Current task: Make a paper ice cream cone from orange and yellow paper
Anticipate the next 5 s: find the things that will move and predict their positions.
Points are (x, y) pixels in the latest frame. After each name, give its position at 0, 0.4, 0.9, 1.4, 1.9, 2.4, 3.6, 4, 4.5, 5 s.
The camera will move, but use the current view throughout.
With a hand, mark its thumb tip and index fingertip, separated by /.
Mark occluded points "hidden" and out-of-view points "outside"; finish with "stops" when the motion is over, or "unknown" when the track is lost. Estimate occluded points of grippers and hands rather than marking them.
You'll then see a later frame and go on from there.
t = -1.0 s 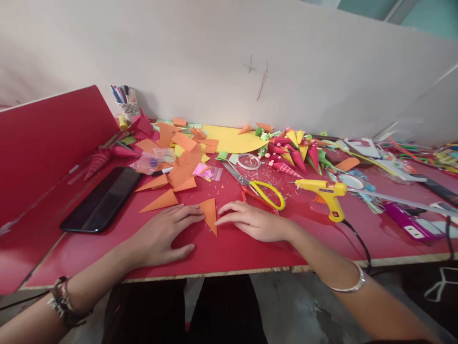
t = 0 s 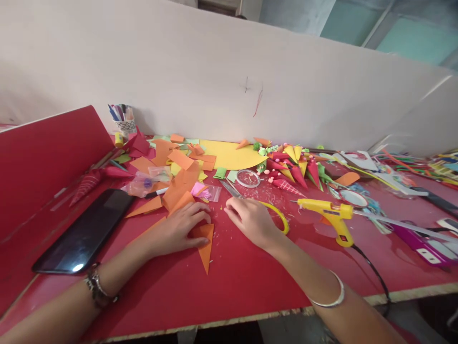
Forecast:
orange paper cone: (205, 245) (206, 247) (201, 229) (201, 231) (204, 213) (206, 212) (204, 209) (205, 212) stops
flat orange paper cone: (153, 226) (160, 233) (172, 244) stops
left hand: (207, 240)/(211, 229) (204, 233)/(202, 228) (198, 215)/(198, 201) (200, 215)/(200, 204) (208, 222)/(202, 236) (206, 221)/(192, 238) (206, 221)/(195, 239) (207, 223)/(199, 238) (207, 226)/(201, 243) (207, 226)/(199, 243)
right hand: (228, 210)/(229, 214) (227, 212)/(227, 214) (231, 209)/(226, 234) (214, 247)/(218, 253) (215, 230)/(219, 237) (216, 238)/(220, 242) (215, 225)/(219, 240) (213, 228)/(219, 242) (213, 231)/(217, 248) (212, 239)/(214, 248)

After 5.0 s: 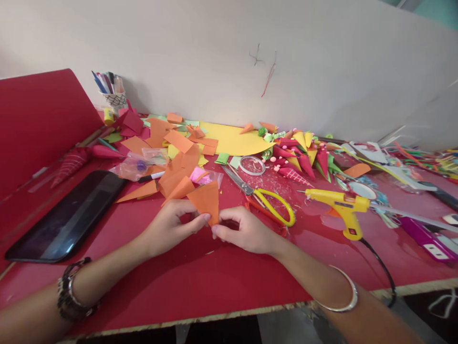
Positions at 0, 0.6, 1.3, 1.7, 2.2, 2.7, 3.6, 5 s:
orange paper cone: (208, 202) (204, 199) (202, 195) (204, 197) (199, 193) (195, 190) (192, 198) (179, 190)
left hand: (208, 215)/(198, 232) (205, 211)/(193, 228) (203, 208)/(190, 227) (205, 211)/(194, 228) (202, 207)/(189, 224) (198, 202)/(186, 220) (204, 207)/(194, 223) (195, 197)/(197, 197)
right hand: (213, 229)/(215, 239) (212, 233)/(215, 241) (218, 209)/(219, 226) (211, 223)/(214, 235) (211, 222)/(210, 237) (219, 207)/(210, 226) (212, 223)/(209, 235) (217, 211)/(224, 230)

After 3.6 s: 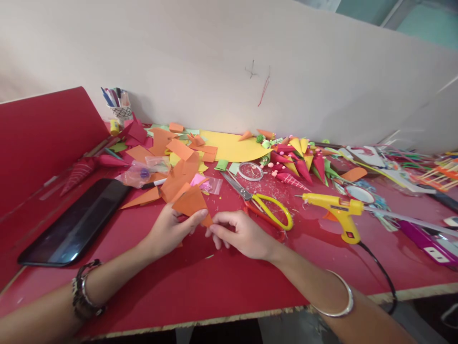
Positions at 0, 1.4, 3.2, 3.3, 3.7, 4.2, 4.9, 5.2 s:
orange paper cone: (192, 204) (180, 196) (183, 200) (181, 199) (180, 199) (182, 204) stops
scissors with yellow and red handles: (254, 202) (254, 202) (268, 215) (271, 217) (258, 233) (254, 236) stops
left hand: (204, 212)/(194, 227) (195, 202)/(197, 202) (194, 201)/(197, 213) (192, 199)/(196, 211) (188, 197)/(195, 208) (193, 204)/(193, 221) (194, 204)/(196, 220) (196, 209)/(196, 226)
right hand: (212, 227)/(209, 239) (216, 216)/(223, 234) (262, 229)/(267, 232) (261, 235)/(265, 238) (251, 250)/(255, 235) (248, 253)/(253, 239) (251, 249)/(262, 243) (250, 250)/(260, 242)

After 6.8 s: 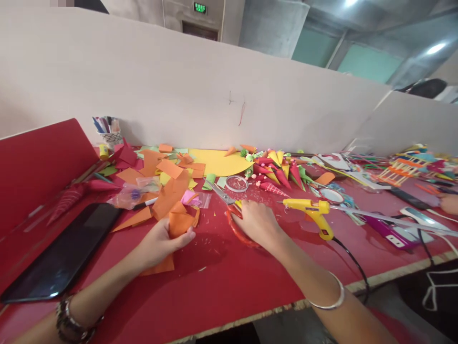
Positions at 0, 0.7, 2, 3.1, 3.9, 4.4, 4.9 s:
orange paper cone: (180, 225) (188, 226) (202, 253) (198, 243) (213, 242) (212, 237) (209, 229)
left hand: (195, 233)/(185, 235) (194, 232)/(199, 221) (201, 253)/(212, 242) (198, 246)/(204, 243) (200, 246)/(191, 258) (193, 228)/(181, 256) (190, 223)/(185, 245)
right hand: (233, 212)/(244, 213) (222, 212)/(220, 202) (209, 256)/(195, 249) (210, 258)/(201, 248) (209, 261)/(203, 247) (212, 256)/(202, 243) (213, 240)/(203, 234)

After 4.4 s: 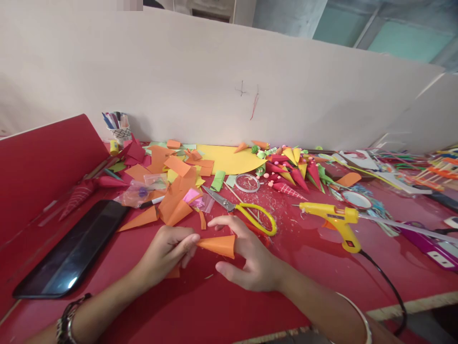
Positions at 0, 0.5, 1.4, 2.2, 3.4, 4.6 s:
orange paper cone: (219, 246) (216, 236) (217, 236) (208, 253) (196, 241) (191, 230)
left hand: (198, 234)/(186, 265) (195, 228)/(190, 252) (195, 226)/(195, 249) (207, 257)/(216, 242) (192, 242)/(200, 234) (178, 234)/(190, 228)
right hand: (218, 269)/(208, 252) (220, 251)/(209, 242) (221, 246)/(209, 239) (219, 262)/(202, 255) (238, 222)/(235, 214) (242, 214)/(242, 215)

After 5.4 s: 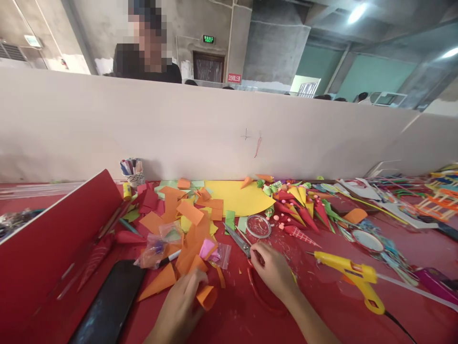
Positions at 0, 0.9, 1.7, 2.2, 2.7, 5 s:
orange paper cone: (206, 296) (202, 295) (205, 305) (204, 306) (171, 264) hidden
left hand: (199, 295)/(206, 290) (197, 301)/(207, 289) (196, 300)/(209, 294) (203, 300)/(209, 294) (184, 269)/(177, 276) (184, 319)/(183, 292)
right hand: (257, 254)/(252, 257) (252, 261)/(249, 266) (249, 267)/(247, 274) (245, 272)/(244, 278) (246, 271)/(243, 276) (268, 197)/(271, 195)

